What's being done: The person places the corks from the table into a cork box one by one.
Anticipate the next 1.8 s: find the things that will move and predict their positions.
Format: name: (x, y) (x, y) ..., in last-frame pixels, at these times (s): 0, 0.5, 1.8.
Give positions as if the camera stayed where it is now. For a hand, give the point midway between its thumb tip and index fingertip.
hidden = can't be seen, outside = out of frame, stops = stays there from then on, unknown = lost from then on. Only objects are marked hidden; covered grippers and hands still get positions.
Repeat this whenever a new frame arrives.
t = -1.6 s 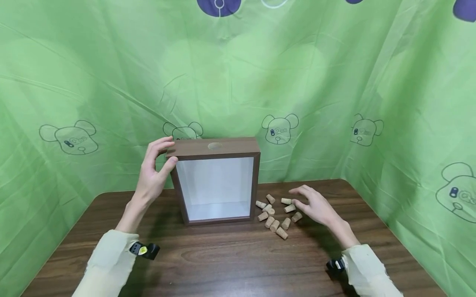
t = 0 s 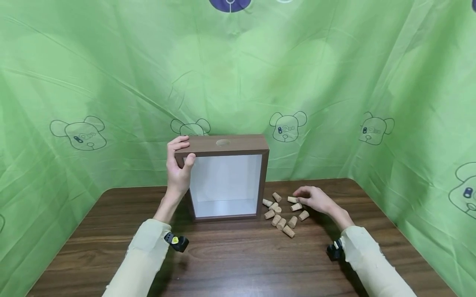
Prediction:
light tan cork: (292, 200) (292, 198) (293, 166)
right hand: (296, 198) (295, 197) (298, 167)

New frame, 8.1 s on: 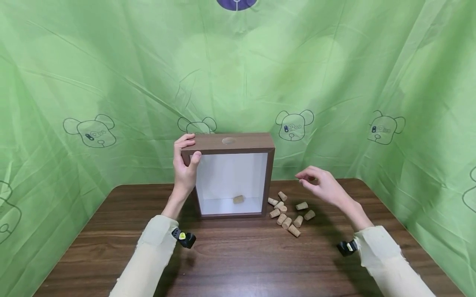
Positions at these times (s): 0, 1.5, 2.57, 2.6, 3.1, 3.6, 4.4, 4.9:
light tan cork: (302, 206) (302, 207) (301, 202) (301, 202) (303, 194) (301, 188) (298, 172) (298, 160)
right hand: (299, 180) (303, 204) (305, 201) (305, 201) (308, 194) (306, 188) (306, 174) (306, 163)

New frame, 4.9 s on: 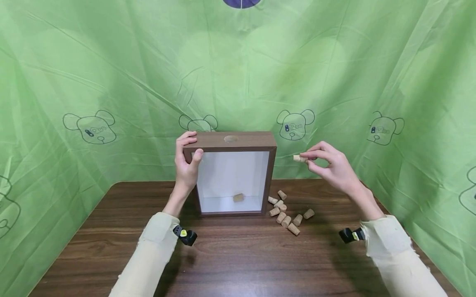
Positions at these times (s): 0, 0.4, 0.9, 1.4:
light tan cork: (299, 158) (295, 149) (281, 142) (261, 137)
right hand: (307, 161) (303, 152) (288, 143) (267, 138)

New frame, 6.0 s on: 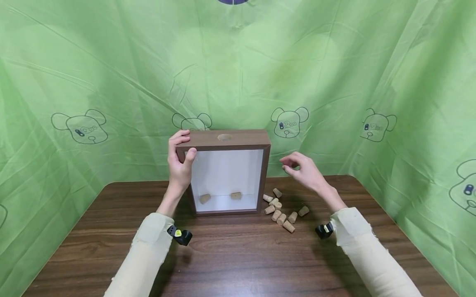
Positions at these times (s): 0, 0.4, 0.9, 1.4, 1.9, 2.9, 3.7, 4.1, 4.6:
brown cork: (277, 192) (277, 192) (277, 192) (277, 192) (277, 193) (280, 191) (285, 178) (289, 172) (291, 160)
right hand: (282, 165) (278, 178) (278, 188) (278, 192) (277, 192) (279, 190) (285, 181) (288, 174) (292, 161)

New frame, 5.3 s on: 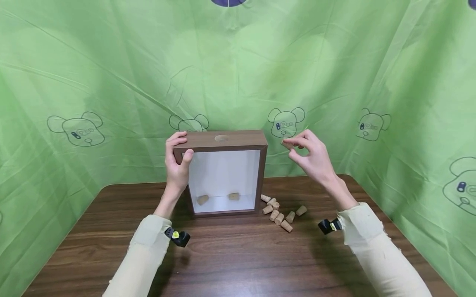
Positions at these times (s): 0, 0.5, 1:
brown cork: (286, 144) (284, 136) (273, 130)
right hand: (289, 146) (285, 136) (273, 129)

